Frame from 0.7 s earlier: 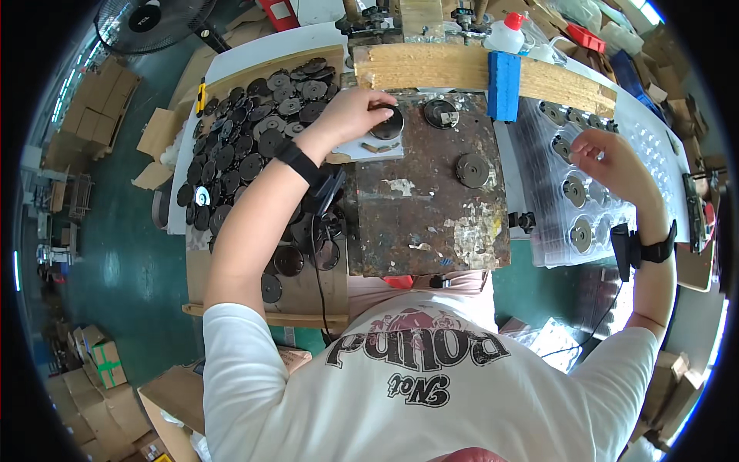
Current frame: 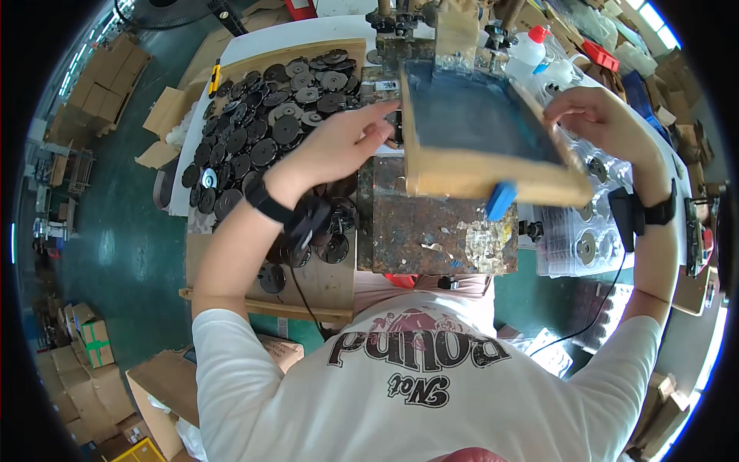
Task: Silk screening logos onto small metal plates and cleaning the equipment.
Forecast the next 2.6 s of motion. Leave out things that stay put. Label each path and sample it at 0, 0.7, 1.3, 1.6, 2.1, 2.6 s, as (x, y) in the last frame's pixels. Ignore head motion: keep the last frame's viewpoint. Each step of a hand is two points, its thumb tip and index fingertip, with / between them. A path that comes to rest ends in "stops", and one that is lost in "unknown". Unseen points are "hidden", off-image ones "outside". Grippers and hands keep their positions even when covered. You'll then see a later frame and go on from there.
wooden silk screen frame with blue block: (485, 127) (457, 150) (504, 97) (520, 80) stops
round black metal plate: (397, 127) (397, 127) (397, 127) (397, 127) (401, 119) (543, 153)
round black metal plate: hidden hidden hidden hidden (278, 127) (292, 135)
left hand: (394, 143)/(401, 110) (403, 180)/(400, 133) (406, 121)/(415, 61) (344, 99)/(326, 61) (281, 127)/(272, 119) (292, 132)/(297, 116)
right hand: (564, 124)/(545, 97) (458, 149)/(445, 130) (542, 75)/(539, 61) (474, 131)/(477, 110) (397, 130)/(401, 114) (514, 155)/(516, 141)

